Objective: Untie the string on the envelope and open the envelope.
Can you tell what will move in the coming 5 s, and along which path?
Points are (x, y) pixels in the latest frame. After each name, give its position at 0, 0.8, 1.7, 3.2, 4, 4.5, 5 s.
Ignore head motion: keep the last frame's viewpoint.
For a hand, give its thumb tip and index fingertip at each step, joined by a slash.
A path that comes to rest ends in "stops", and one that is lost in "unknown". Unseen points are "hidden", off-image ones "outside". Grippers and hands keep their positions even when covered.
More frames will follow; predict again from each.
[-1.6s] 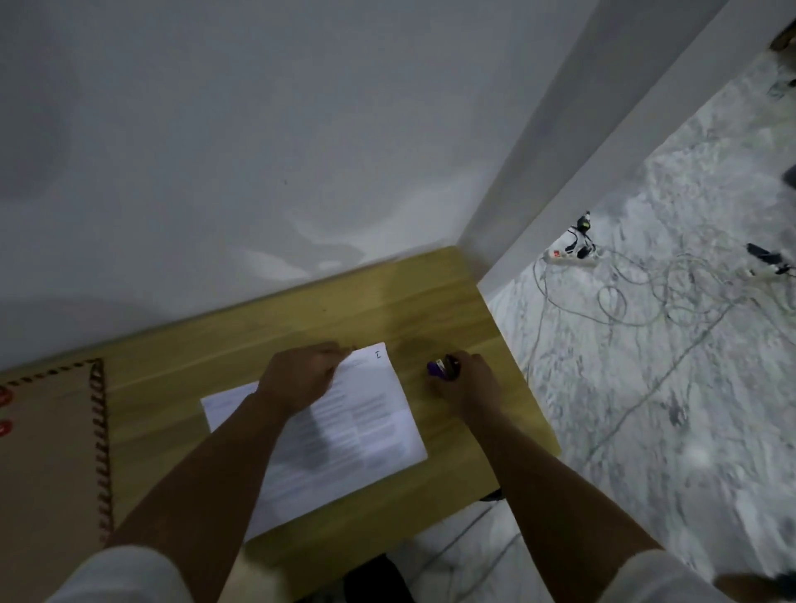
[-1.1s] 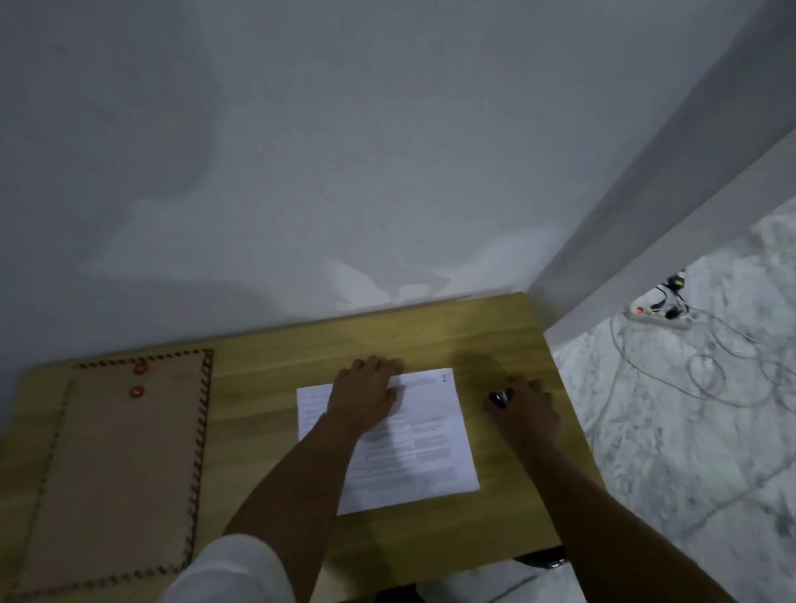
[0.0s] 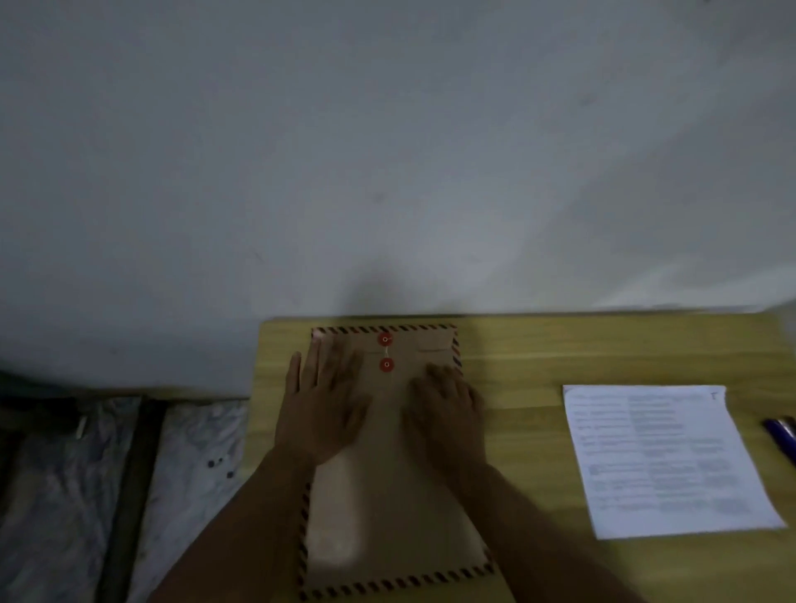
right hand: (406, 417)/(416, 392) (380, 341)/(389, 345) (390, 334)/(394, 338) (371, 343)/(372, 331) (380, 358)/(392, 358) (391, 354)/(394, 358) (392, 343)/(397, 349)

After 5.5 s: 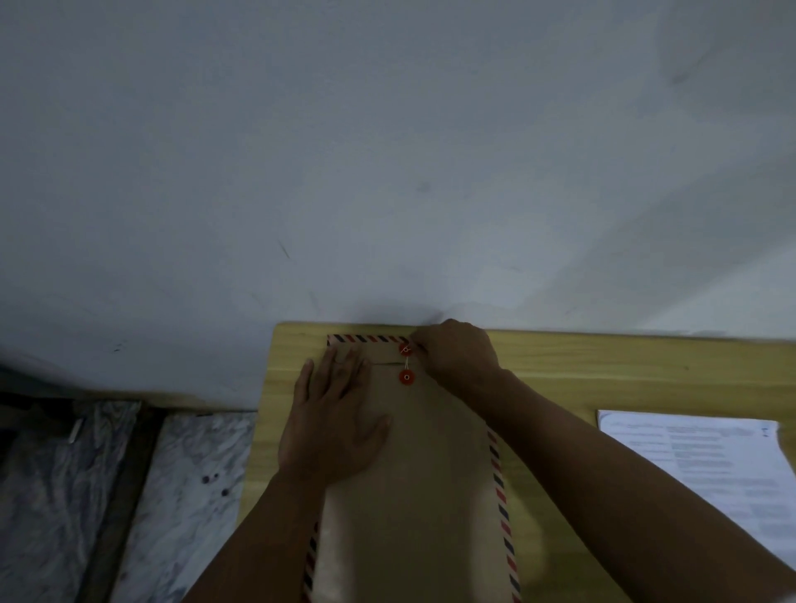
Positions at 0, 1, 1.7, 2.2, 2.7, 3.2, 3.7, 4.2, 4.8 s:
brown string-tie envelope with striped border: (409, 475) (409, 475) (409, 475) (409, 475) (409, 475) (409, 475) (409, 475) (406, 513) (393, 553)
left hand: (385, 416)/(362, 363) (385, 416)/(362, 363) (383, 416)/(362, 365) (386, 415)/(364, 363) (385, 416)/(362, 364) (385, 418)/(368, 368) (386, 417)/(366, 368) (398, 452)/(397, 384) (410, 479)/(381, 401)
right hand: (418, 340)/(416, 348) (439, 347)/(442, 340) (428, 390)/(432, 394) (391, 346)/(383, 341) (447, 338)/(450, 341) (378, 390)/(385, 395) (489, 343)/(496, 345) (508, 371)/(509, 342) (498, 487)/(493, 426)

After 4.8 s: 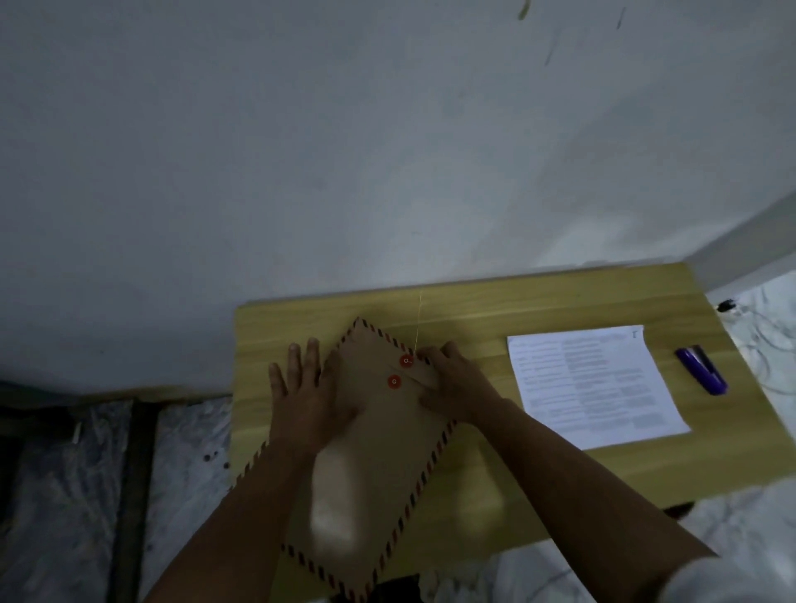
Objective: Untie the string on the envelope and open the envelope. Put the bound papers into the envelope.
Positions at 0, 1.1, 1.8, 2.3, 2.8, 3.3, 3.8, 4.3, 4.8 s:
brown string-tie envelope with striped border: (351, 458) (328, 497) (451, 482) (493, 450) (496, 455) (457, 468) (458, 470) (459, 472) (462, 485)
left hand: (358, 405)/(330, 352) (443, 443)/(400, 412) (530, 416)/(510, 398) (547, 437)/(550, 371) (540, 423)/(519, 370) (503, 426)/(481, 381) (501, 424)/(484, 378) (503, 424)/(483, 377) (506, 418)/(484, 377)
right hand: (423, 399)/(419, 357) (464, 453)/(463, 409) (532, 425)/(521, 388) (558, 410)/(537, 381) (596, 384)/(585, 365) (626, 407)/(669, 374) (633, 413)/(676, 372) (646, 402)/(655, 407) (679, 370)/(666, 336)

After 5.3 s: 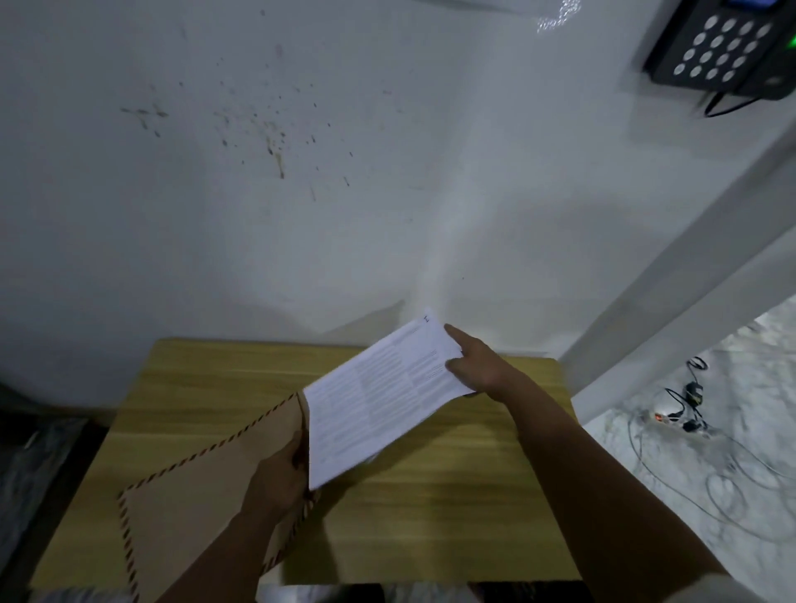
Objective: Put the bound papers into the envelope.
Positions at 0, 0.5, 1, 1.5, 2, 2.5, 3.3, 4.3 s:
stapled white printed papers: (381, 399) (379, 397) (382, 394) (363, 404) (363, 385) (358, 395) (360, 394) (350, 399)
brown string-tie envelope with striped border: (218, 504) (216, 509) (220, 504) (229, 492) (253, 458) (275, 448) (297, 430) (287, 420)
left hand: (308, 456)/(302, 426) (313, 460)/(305, 436) (303, 458)/(303, 438) (310, 436)/(307, 416) (328, 419)/(321, 398) (336, 406)/(333, 395) (346, 396)/(346, 375) (345, 406)/(348, 373)
right hand: (452, 361)/(445, 324) (441, 356)/(422, 324) (446, 363)/(430, 331) (425, 365)/(404, 332) (401, 368)/(399, 325) (373, 394)/(377, 346) (365, 397)/(363, 343) (353, 403)/(352, 417)

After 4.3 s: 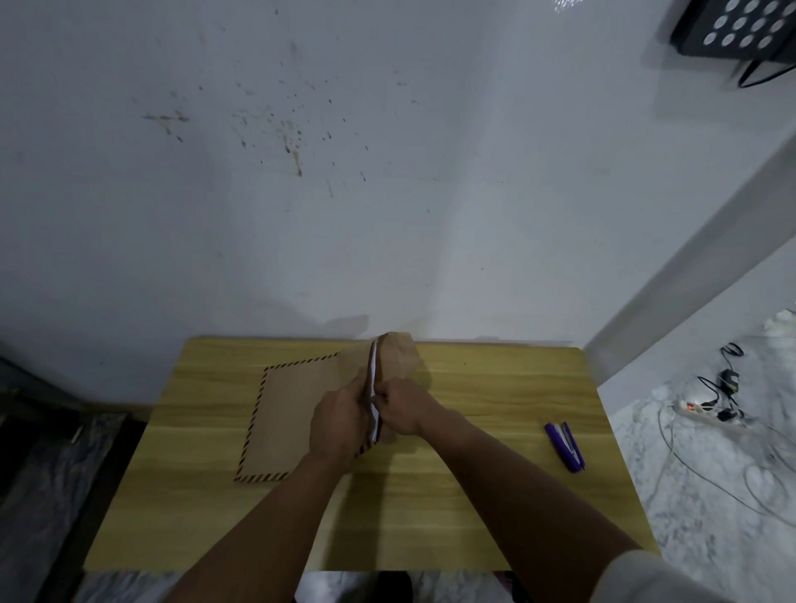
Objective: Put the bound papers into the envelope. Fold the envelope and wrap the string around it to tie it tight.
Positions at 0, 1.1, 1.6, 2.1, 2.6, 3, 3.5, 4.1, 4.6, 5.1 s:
brown string-tie envelope with striped border: (313, 413) (337, 435) (312, 471) (312, 481) (322, 465) stops
left hand: (369, 398)/(370, 366) (315, 381)/(303, 346) (296, 384)/(295, 371) (299, 424)/(305, 395) (308, 404)/(307, 378) stops
right hand: (376, 395)/(376, 409) (374, 354)/(365, 354) (346, 379)/(340, 371) (337, 430)/(337, 410) (340, 375)/(340, 377) (333, 377)/(339, 371) (336, 379)/(338, 378) (323, 381)/(336, 376) (334, 384)/(337, 382) (318, 379)/(320, 381)

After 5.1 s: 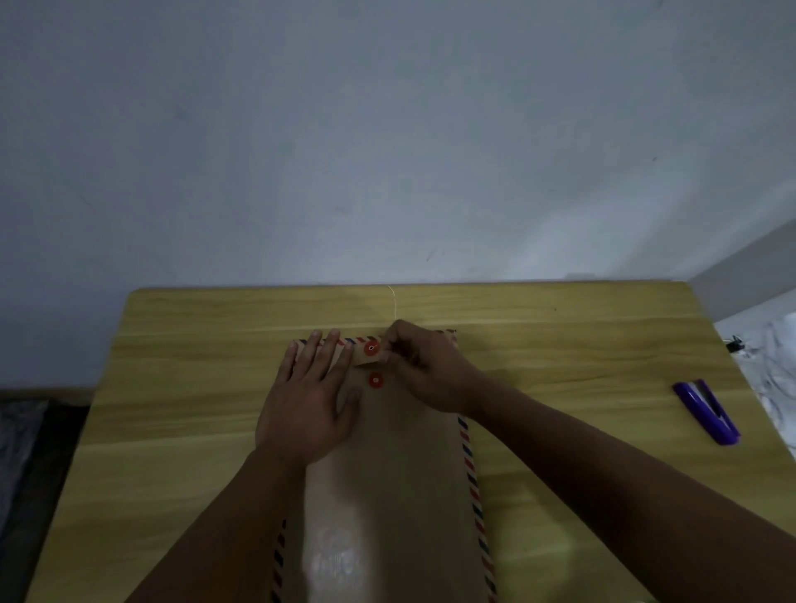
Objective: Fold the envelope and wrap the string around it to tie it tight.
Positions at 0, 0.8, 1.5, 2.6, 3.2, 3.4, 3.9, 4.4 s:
left hand: (355, 388)/(345, 346) (355, 388)/(345, 346) (355, 388)/(345, 346) (334, 390)/(338, 348) stops
right hand: (383, 353)/(386, 355) (420, 386)/(418, 386) (396, 381)/(393, 369) (364, 372)/(362, 369) (390, 331)/(395, 332) (373, 330)/(374, 332) (387, 373)/(380, 369) (384, 391)/(380, 391)

